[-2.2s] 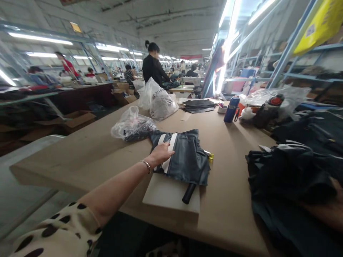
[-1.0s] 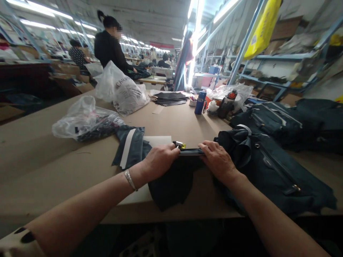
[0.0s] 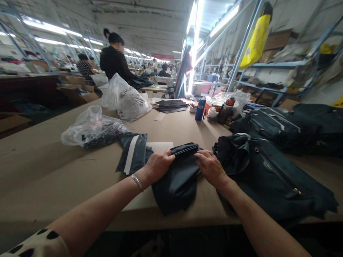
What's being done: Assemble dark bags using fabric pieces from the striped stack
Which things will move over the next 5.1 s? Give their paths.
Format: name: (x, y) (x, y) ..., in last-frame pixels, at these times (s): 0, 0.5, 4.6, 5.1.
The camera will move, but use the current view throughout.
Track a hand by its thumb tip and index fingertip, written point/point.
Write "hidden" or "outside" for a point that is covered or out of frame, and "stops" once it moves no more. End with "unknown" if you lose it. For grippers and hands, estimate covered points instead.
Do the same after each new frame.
dark fabric piece with white stripe: (177, 177) (178, 177) hidden (181, 171)
dark bag panel with metal fittings: hidden hidden (240, 198) (261, 174)
right hand: (197, 161)/(193, 157) (197, 174)/(193, 170) (272, 151)/(272, 163) (283, 158)/(282, 146)

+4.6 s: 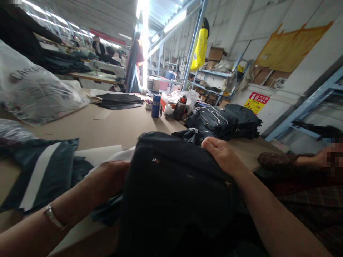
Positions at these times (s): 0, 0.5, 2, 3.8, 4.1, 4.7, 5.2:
dark fabric piece with white stripe: hidden (128, 180) (115, 148) hidden hidden hidden hidden
dark fabric piece with white stripe: (46, 173) (46, 173) (46, 173) (46, 173) (46, 173) (52, 177) (58, 177)
dark bag panel with metal fittings: (180, 193) (200, 164) hidden hidden (95, 250) (144, 176) (144, 176)
right hand: (202, 143)/(204, 153) (214, 147)/(214, 137) (140, 166)/(140, 169) (145, 177)/(151, 184) (158, 181)/(161, 184) unknown

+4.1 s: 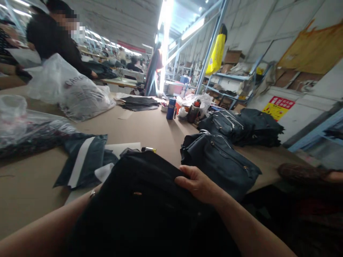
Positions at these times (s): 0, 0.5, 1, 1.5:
dark fabric piece with white stripe: (83, 160) (89, 164) (92, 164) (101, 146)
dark bag panel with metal fittings: (145, 211) (174, 165) stops

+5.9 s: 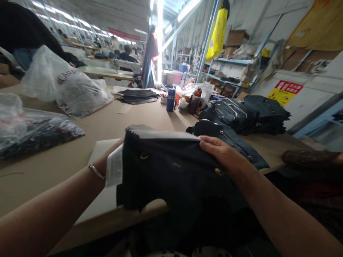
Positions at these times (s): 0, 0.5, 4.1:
dark bag panel with zipper: (177, 175) (182, 163) hidden
stack of dark zippered bag panels: (233, 145) (233, 145) (237, 110)
right hand: (198, 142)/(193, 149) (193, 133)/(195, 140) (238, 125)/(239, 125)

